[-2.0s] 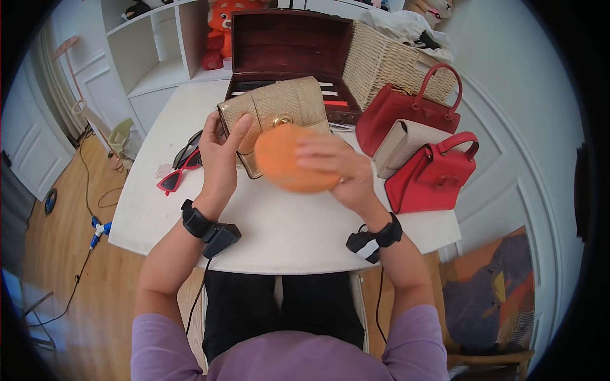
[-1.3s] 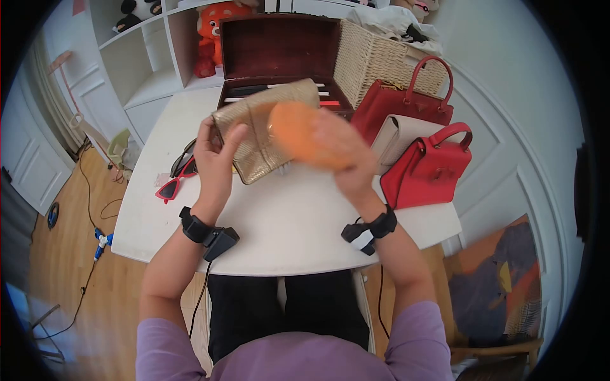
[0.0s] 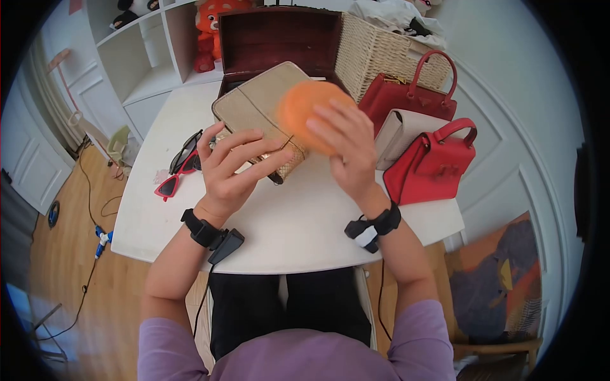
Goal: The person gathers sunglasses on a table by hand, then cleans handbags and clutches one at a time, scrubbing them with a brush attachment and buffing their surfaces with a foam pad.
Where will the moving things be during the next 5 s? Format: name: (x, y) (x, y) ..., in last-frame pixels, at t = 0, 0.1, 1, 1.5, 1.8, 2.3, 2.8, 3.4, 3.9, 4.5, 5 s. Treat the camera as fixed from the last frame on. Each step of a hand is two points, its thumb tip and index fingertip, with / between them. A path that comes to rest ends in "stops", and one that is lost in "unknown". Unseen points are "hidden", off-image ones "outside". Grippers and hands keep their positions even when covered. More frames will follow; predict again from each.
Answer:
gold clutch bag: (264, 116) (273, 122) (282, 142) (290, 124) (266, 92) (262, 91) (272, 91) (268, 100) (265, 106) (266, 105) (271, 106)
round orange foam pad: (317, 117) (334, 111) (309, 126) (367, 110) (303, 138) (274, 167) (309, 143) (341, 102) (331, 100) (323, 127) (317, 135)
left hand: (265, 158)/(286, 153) (267, 158)/(286, 154) (276, 166)/(294, 160) (242, 132)/(239, 106) (224, 121)/(244, 114) (247, 126)/(251, 117) (230, 120)/(231, 103) (227, 111)/(233, 99) (229, 114)/(234, 108) (240, 120)/(235, 107) (257, 141)/(248, 111)
right hand: (338, 142)/(311, 125) (346, 136)/(323, 112) (339, 148)/(307, 124) (362, 126)/(355, 95) (318, 147)/(310, 109) (306, 153)/(286, 141) (330, 130)/(318, 123) (345, 120)/(351, 93) (339, 134)/(343, 95) (329, 148)/(314, 131) (324, 154)/(307, 136)

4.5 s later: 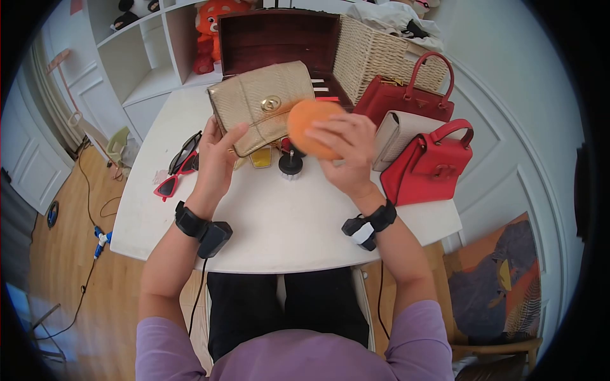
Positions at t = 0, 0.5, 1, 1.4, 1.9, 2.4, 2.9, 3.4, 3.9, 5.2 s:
gold clutch bag: (264, 107) (269, 108) (280, 118) (285, 127) (276, 118) (291, 152) (279, 110) (248, 93) (206, 91) (283, 100)
round orange foam pad: (320, 129) (314, 137) (300, 138) (311, 124) (326, 115) (330, 102) (340, 107) (324, 122) (238, 192) (283, 157)
black and white brush attachment: (291, 166) (291, 166) (291, 166) (291, 166) (291, 166) (278, 200) (298, 230) (267, 252) (247, 222) hidden
left hand: (239, 122)/(234, 108) (255, 142)/(246, 113) (267, 144)/(258, 117) (271, 149)/(262, 117) (249, 138)/(251, 116) (240, 137)/(266, 136) (223, 125)/(246, 125) (206, 123)/(229, 114) (177, 116)/(201, 102) (251, 128)/(240, 108)
right hand: (326, 150)/(311, 132) (321, 155)/(305, 137) (311, 160)/(287, 153) (314, 152)/(294, 152) (336, 139)/(310, 133) (341, 133)/(342, 102) (329, 132)/(328, 102) (337, 121)/(336, 104) (259, 236)/(240, 208) (299, 148)/(301, 119)

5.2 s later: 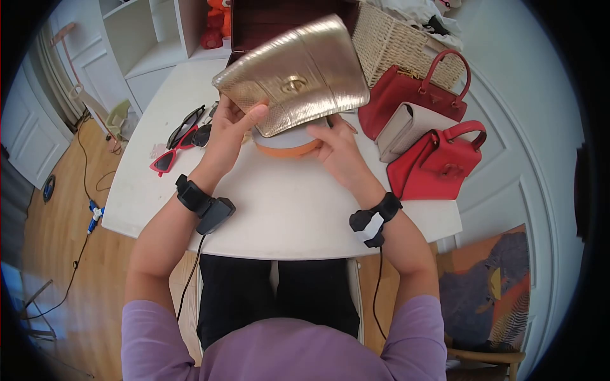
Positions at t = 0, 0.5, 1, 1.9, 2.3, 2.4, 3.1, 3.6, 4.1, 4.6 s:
gold clutch bag: (295, 78) (284, 75) (288, 88) (265, 93) (260, 100) (249, 105) (262, 97) (278, 107) (297, 109) (267, 66)
round orange foam pad: (290, 137) (352, 87) (368, 72) (307, 109) (318, 106) (304, 115) (323, 129) (311, 118) (351, 89) (331, 99)
left hand: (259, 104)/(248, 83) (249, 98)/(237, 77) (260, 109)/(248, 82) (246, 111)/(231, 80) (256, 116)/(238, 76) (261, 117)/(238, 75) (249, 111)/(243, 88) (260, 117)/(260, 98) (273, 128)/(245, 79) (240, 94)/(259, 91)
right hand: (309, 130)/(313, 100) (356, 100)/(357, 85) (357, 103)/(377, 75) (336, 137)/(320, 108) (332, 134)/(320, 114) (319, 143)/(298, 134) (339, 137)/(326, 120) (337, 137)/(316, 115) (358, 99)/(356, 87) (345, 102)/(339, 87)

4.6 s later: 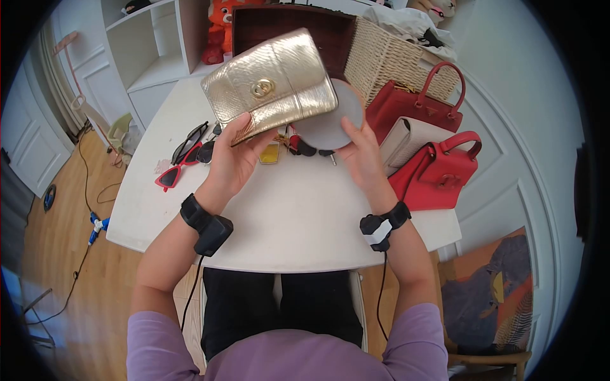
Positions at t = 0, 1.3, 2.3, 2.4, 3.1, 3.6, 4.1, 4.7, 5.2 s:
gold clutch bag: (270, 86) (291, 115) (290, 128) (293, 130) (291, 147) (280, 144) (287, 132) (278, 133) (283, 111)
round orange foam pad: (331, 116) (304, 141) (328, 121) (336, 117) (326, 132) (320, 128) (334, 111) (323, 120) (313, 138)
left hand: (244, 113)/(262, 109) (268, 134)/(259, 121) (278, 140)/(267, 120) (280, 141)/(268, 121) (286, 152)/(273, 125) (280, 152)/(270, 123) (280, 146)/(265, 118) (280, 143)/(264, 118) (258, 126)/(256, 116)
right hand: (345, 120)/(338, 105) (318, 160)/(310, 132) (325, 144)/(332, 126) (334, 136)/(341, 122) (331, 142)/(338, 121) (346, 142)/(334, 113) (352, 137)/(345, 103) (345, 141)/(339, 108) (330, 155)/(317, 131)

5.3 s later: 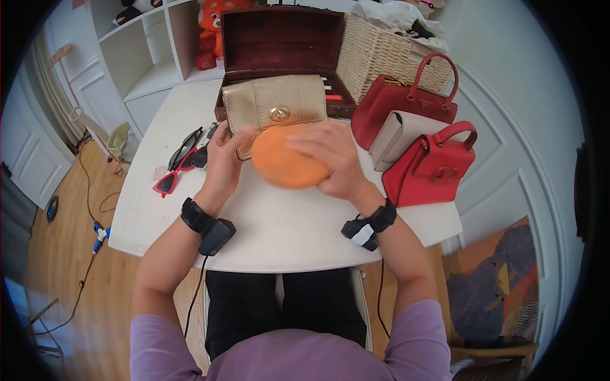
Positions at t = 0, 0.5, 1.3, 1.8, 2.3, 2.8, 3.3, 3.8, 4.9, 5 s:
gold clutch bag: (276, 110) (272, 112) (286, 112) (271, 113) (287, 117) (293, 127) (287, 134) (296, 151) (297, 155) (292, 151)
round orange foam pad: (293, 156) (324, 117) (290, 165) (341, 112) (290, 154) (309, 138) (318, 125) (323, 124) (334, 117) (336, 117)
left hand: (250, 131)/(246, 119) (243, 127)/(240, 116) (248, 135)/(253, 122) (227, 125)/(238, 119) (245, 134)/(250, 118) (266, 143)/(263, 120) (266, 144)/(265, 122) (261, 153)/(267, 130) (246, 144)/(264, 128) (242, 140)/(257, 130)
right hand: (312, 163)/(294, 144) (328, 133)/(329, 112) (302, 172)/(289, 151) (345, 127)/(344, 104) (302, 165)/(292, 142) (311, 149)/(315, 130) (319, 139)/(328, 123) (323, 138)/(321, 110) (340, 143)/(331, 114) (338, 142)/(333, 115)

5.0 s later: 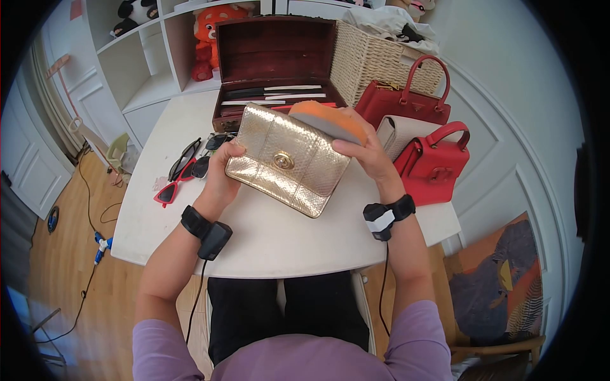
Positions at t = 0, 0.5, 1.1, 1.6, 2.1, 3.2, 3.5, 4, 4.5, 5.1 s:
gold clutch bag: (289, 159) (278, 124) (295, 143) (291, 126) (279, 124) (265, 115) (264, 122) (251, 112) (263, 116) (266, 120)
round orange foam pad: (329, 124) (339, 119) (305, 94) (321, 96) (338, 99) (289, 160) (345, 113) (284, 158) (304, 135) (318, 122)
left hand: (240, 149)/(254, 139) (233, 136)/(256, 136) (245, 137)/(260, 140) (245, 136)/(261, 140) (237, 131)/(249, 138) (244, 136)/(258, 136) (245, 136)/(258, 133) (227, 127)/(244, 126) (249, 140)/(246, 130) (253, 141)/(247, 130)
right hand: (332, 148)/(327, 122) (334, 136)/(322, 107) (338, 132)/(319, 121) (337, 128)/(318, 115) (337, 122)/(342, 99) (293, 175)/(292, 153) (343, 118)/(350, 107) (295, 172)/(286, 152) (322, 150)/(306, 132) (328, 142)/(316, 120)

